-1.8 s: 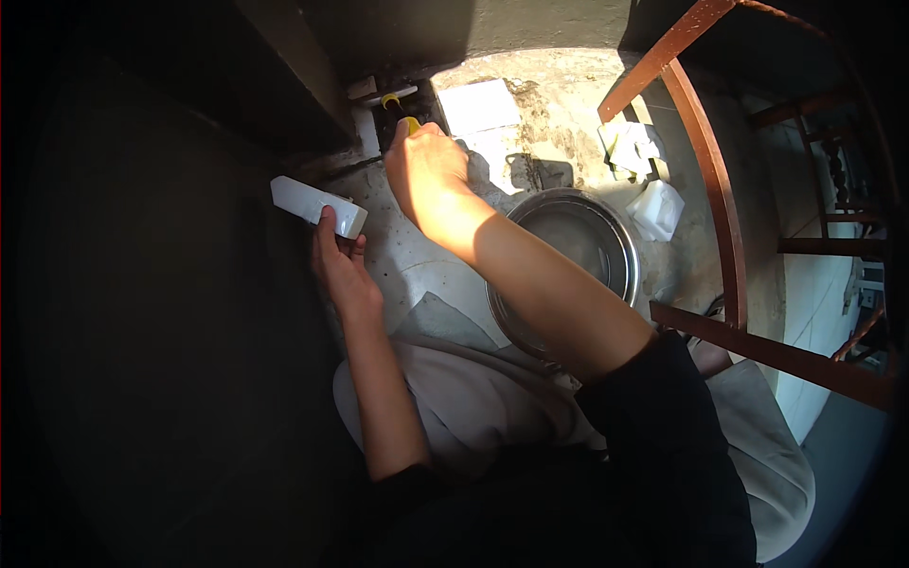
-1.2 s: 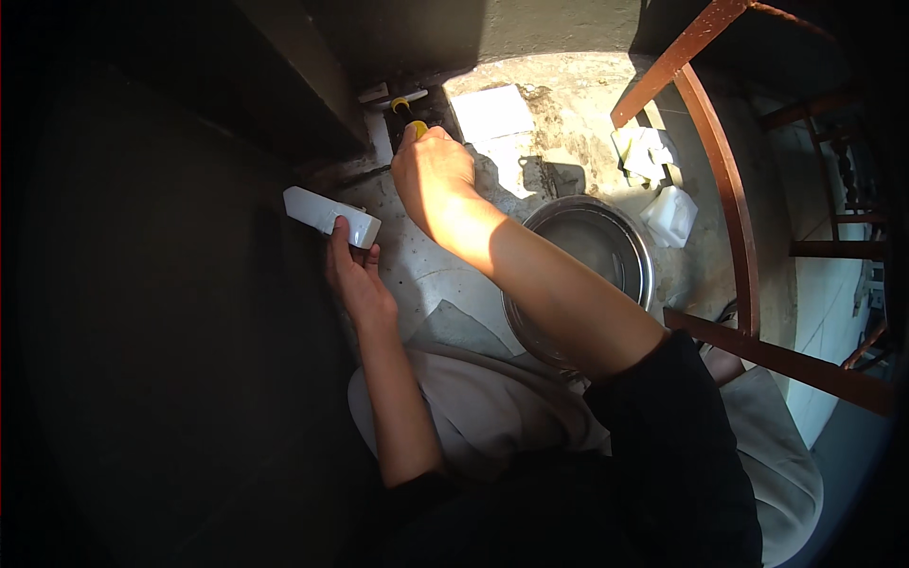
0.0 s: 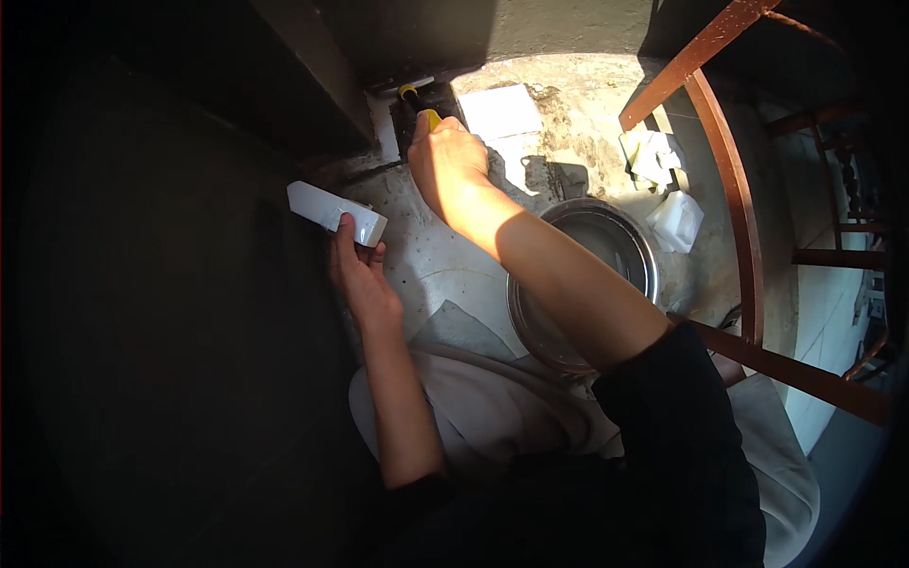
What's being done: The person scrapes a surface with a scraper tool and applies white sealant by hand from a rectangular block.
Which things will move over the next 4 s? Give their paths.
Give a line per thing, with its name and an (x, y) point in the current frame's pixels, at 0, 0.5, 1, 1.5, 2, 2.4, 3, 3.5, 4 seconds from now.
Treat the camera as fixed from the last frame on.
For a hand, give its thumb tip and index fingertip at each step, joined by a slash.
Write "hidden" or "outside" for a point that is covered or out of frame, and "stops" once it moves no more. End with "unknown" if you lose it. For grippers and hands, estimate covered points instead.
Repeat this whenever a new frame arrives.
white rectangular bottle: (337, 213) (339, 214) (336, 214) (343, 213) (340, 211) (344, 212) (342, 211) (333, 189) (338, 179)
left hand: (344, 222)/(349, 220) (347, 219)/(352, 216) (344, 223)/(350, 220) (347, 218)/(354, 216) (344, 220)/(352, 218) (347, 217)/(354, 215) (346, 219)/(353, 217) (341, 198)/(347, 195) (348, 183)/(352, 183)
right hand: (434, 155)/(432, 115) (438, 136)/(445, 110) (449, 159)/(441, 121) (449, 141)/(446, 106) (442, 149)/(447, 119) (446, 144)/(441, 110) (456, 151)/(454, 120) (454, 141)/(443, 102) (460, 149)/(459, 118)

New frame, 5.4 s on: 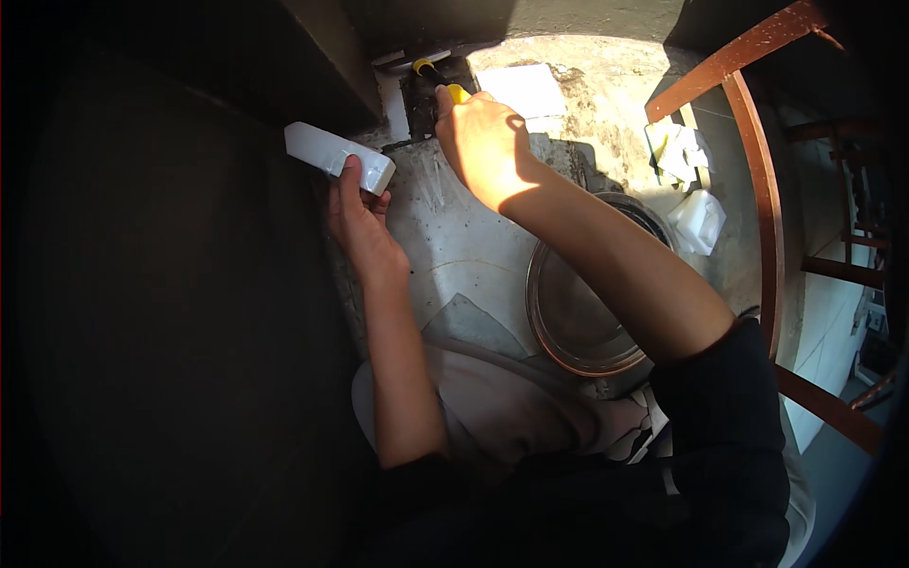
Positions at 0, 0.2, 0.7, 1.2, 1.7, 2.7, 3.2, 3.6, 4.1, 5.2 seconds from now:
yellow and black scraper: (450, 91) (449, 86) (452, 85) (459, 77) (462, 110) (461, 102) (457, 117) (459, 103) (468, 106) (453, 97)
right hand: (463, 120)/(470, 104) (462, 128)/(458, 94) (465, 126)/(463, 96) (480, 140)/(468, 96) (480, 139)/(465, 105) (483, 132)/(472, 103) (469, 152)/(465, 123) (482, 136)/(470, 103) (499, 153)/(478, 108) (475, 133)/(478, 110)

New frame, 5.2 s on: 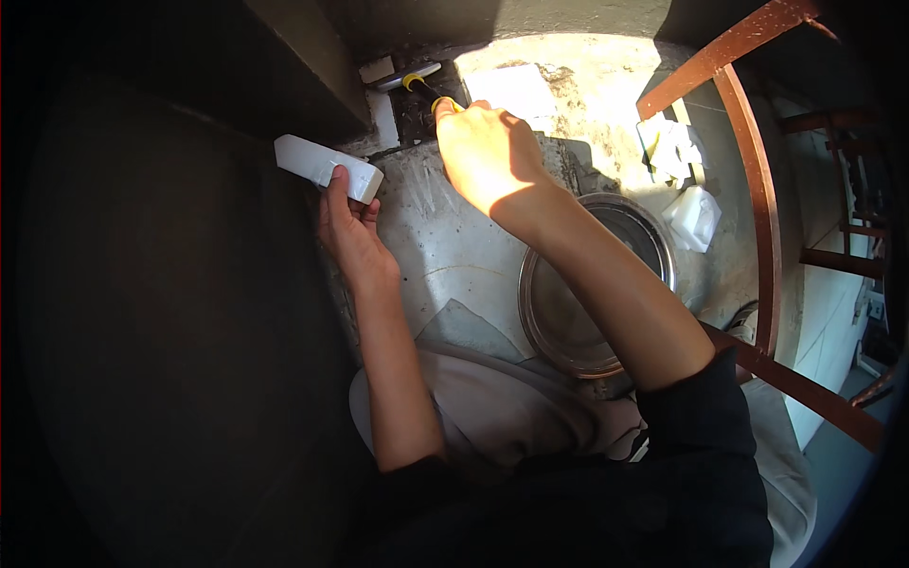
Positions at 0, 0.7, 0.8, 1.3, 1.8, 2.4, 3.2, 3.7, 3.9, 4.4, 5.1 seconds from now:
white rectangular bottle: (328, 168) (327, 169) (329, 171) (327, 170) (327, 170) (323, 170) (325, 172) (326, 172) (323, 173) (321, 171) (310, 180)
yellow and black scraper: (439, 104) (428, 108) (428, 109) (423, 105) (419, 99) (427, 110) (438, 128) (438, 118) (452, 145) (449, 144) (451, 152)
left hand: (337, 172)/(341, 172) (334, 173)/(340, 173) (335, 174)/(342, 174) (334, 173)/(340, 174) (334, 174)/(343, 174) (331, 175)/(338, 175) (332, 176)/(340, 174) (332, 175)/(341, 174) (330, 175)/(337, 175) (329, 176)/(336, 175) (315, 181)/(323, 182)
right hand: (462, 139)/(464, 116) (432, 131)/(447, 125) (431, 130)/(446, 123) (427, 124)/(443, 124) (413, 114)/(435, 118) (432, 138)/(444, 128) (444, 156)/(453, 142) (450, 152)/(456, 132) (470, 186)/(469, 157) (477, 206)/(467, 152) (477, 218)/(470, 163)

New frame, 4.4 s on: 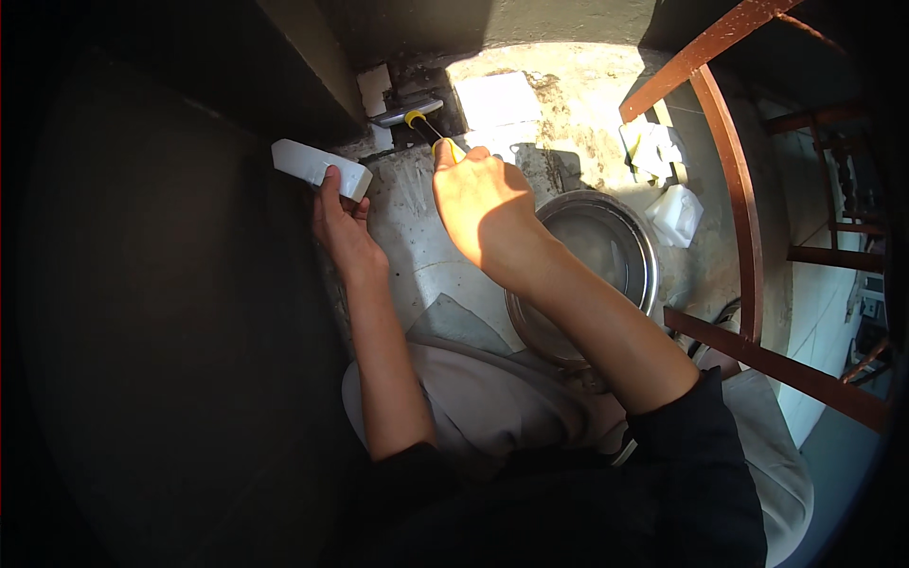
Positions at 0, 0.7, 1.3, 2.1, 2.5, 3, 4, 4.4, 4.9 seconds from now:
white rectangular bottle: (321, 169) (311, 177) (311, 179) (309, 179) (307, 181) (312, 182) (339, 244) (336, 247) (337, 257)
yellow and black scraper: (442, 145) (443, 153) (441, 151) (439, 151) (452, 179) (440, 167) (409, 175) (393, 179) (381, 198)
left hand: (329, 173)/(335, 174) (315, 178)/(322, 180) (316, 178)/(323, 180) (314, 180)/(322, 180) (312, 181)/(319, 182) (319, 185)/(326, 186) (337, 249)/(352, 241) (339, 251)/(360, 236) (336, 258)/(372, 228)
right hand: (467, 203)/(458, 153) (467, 215)/(461, 164) (462, 201)/(459, 163) (449, 189)/(460, 169) (476, 231)/(471, 183) (461, 221)/(462, 183) (423, 223)/(422, 189) (410, 237)/(408, 195) (396, 253)/(401, 217)

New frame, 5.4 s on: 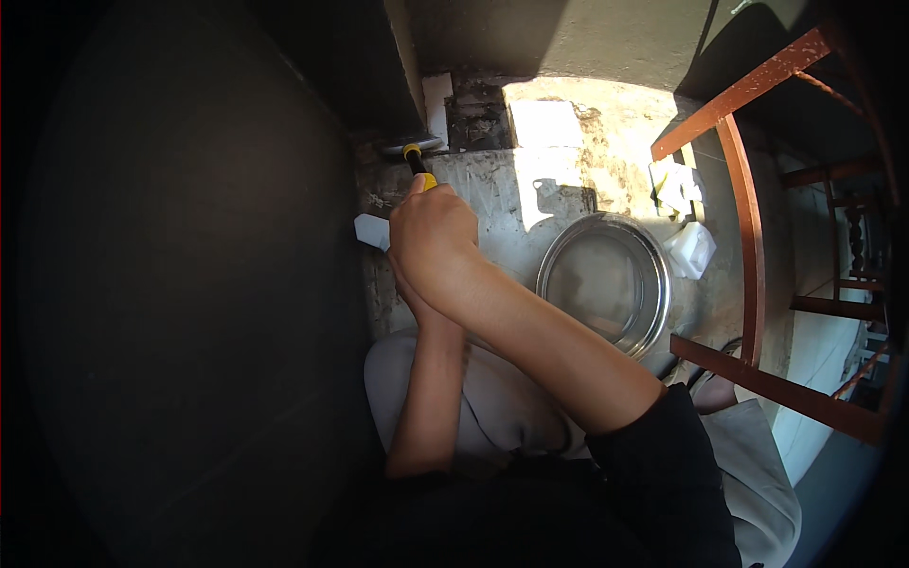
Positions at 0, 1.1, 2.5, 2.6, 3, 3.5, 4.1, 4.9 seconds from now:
white rectangular bottle: (389, 237) (389, 236) (398, 216) stops
yellow and black scraper: (423, 176) (457, 187) (681, 372) (667, 379) (652, 371) (655, 380) (643, 388) (641, 387)
left hand: (413, 228)/(440, 201) (389, 235)/(416, 229) (396, 213)/(405, 215) (395, 213)/(403, 214) (391, 212)/(399, 213) stops
right hand: (419, 230)/(431, 201) (462, 236)/(461, 192) (680, 414)/(683, 366) (665, 418)/(676, 369) (650, 417)/(655, 372) (645, 425)/(664, 390) (632, 425)/(651, 395) (638, 428)/(641, 399)

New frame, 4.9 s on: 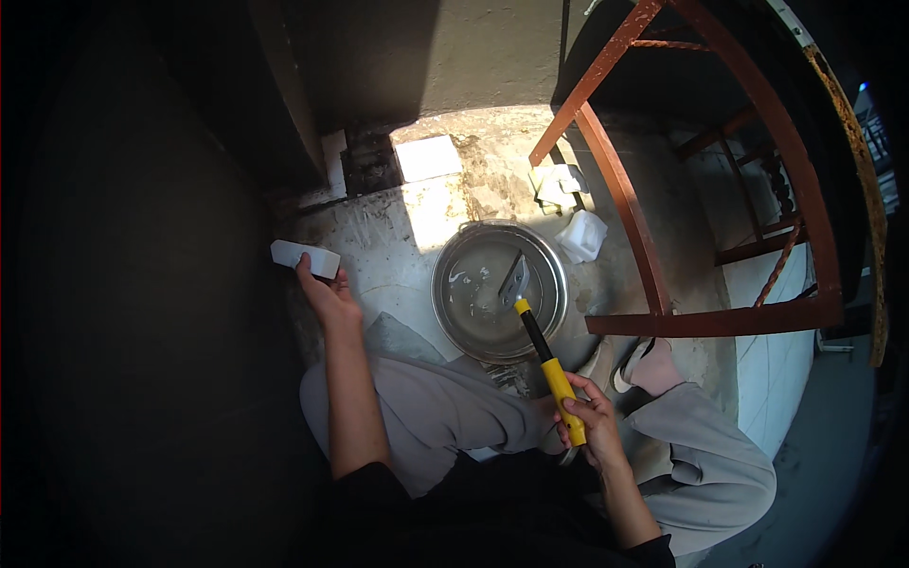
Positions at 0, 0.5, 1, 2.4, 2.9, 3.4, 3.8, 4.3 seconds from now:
white rectangular bottle: (305, 258) (307, 255) (312, 247) (298, 252) (302, 250) (302, 250) (303, 235) (310, 204)
yellow and black scraper: (548, 359) (525, 178) (503, 168) (494, 172) stops
small white wipe: hidden hidden hidden (579, 232) (499, 304) (508, 297) (503, 261) (356, 150)
left hand: (300, 254)/(311, 256) (304, 252)/(314, 255) (308, 245)/(317, 249) (300, 247)/(303, 250) (300, 247)/(307, 250) (298, 248)/(307, 251) (302, 233)/(310, 238) (318, 209)/(323, 209)
right hand: (567, 402)/(564, 378) (539, 216)/(544, 196) (515, 200)/(523, 180) (588, 236)/(599, 228) (506, 315)/(502, 292) (509, 297)/(504, 286) (495, 254)/(492, 249) (356, 151)/(362, 143)

